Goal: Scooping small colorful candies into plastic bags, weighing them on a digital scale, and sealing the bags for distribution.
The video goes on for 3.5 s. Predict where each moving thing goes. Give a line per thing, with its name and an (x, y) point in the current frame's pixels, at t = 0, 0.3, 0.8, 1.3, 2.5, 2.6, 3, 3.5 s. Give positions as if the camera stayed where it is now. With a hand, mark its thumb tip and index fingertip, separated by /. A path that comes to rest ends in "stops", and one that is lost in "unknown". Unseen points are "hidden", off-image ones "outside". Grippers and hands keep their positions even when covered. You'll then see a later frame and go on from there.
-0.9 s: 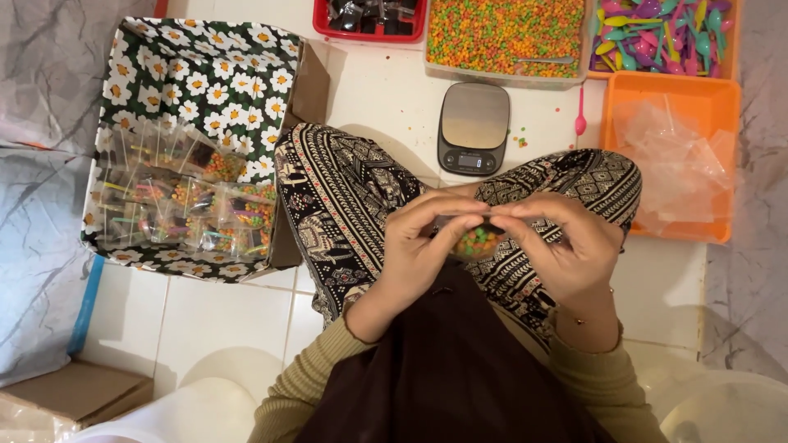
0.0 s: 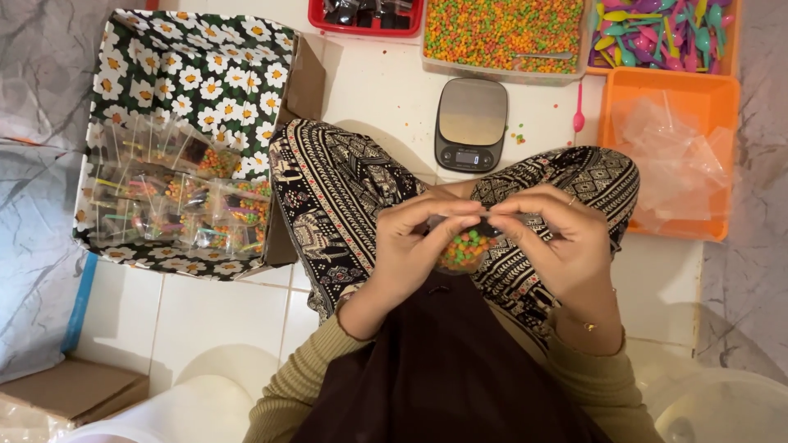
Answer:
clear plastic bag of colorful candies: (467, 245) (464, 239) (454, 246) (397, 238) (208, 165) (209, 163) (219, 174) (219, 174)
left hand: (474, 220)/(477, 204) (468, 210)/(474, 199) (463, 212)/(468, 205) (406, 207)/(407, 201) (196, 148)/(189, 143) (194, 148)/(189, 144) (199, 167)/(193, 161) (200, 177)/(198, 175)
right hand: (500, 219)/(495, 207) (502, 215)/(490, 208) (489, 218)/(488, 207) (465, 237)/(462, 189) (491, 188)/(489, 164) (493, 191)/(489, 165) (494, 189)/(493, 164) (486, 186)/(483, 164)

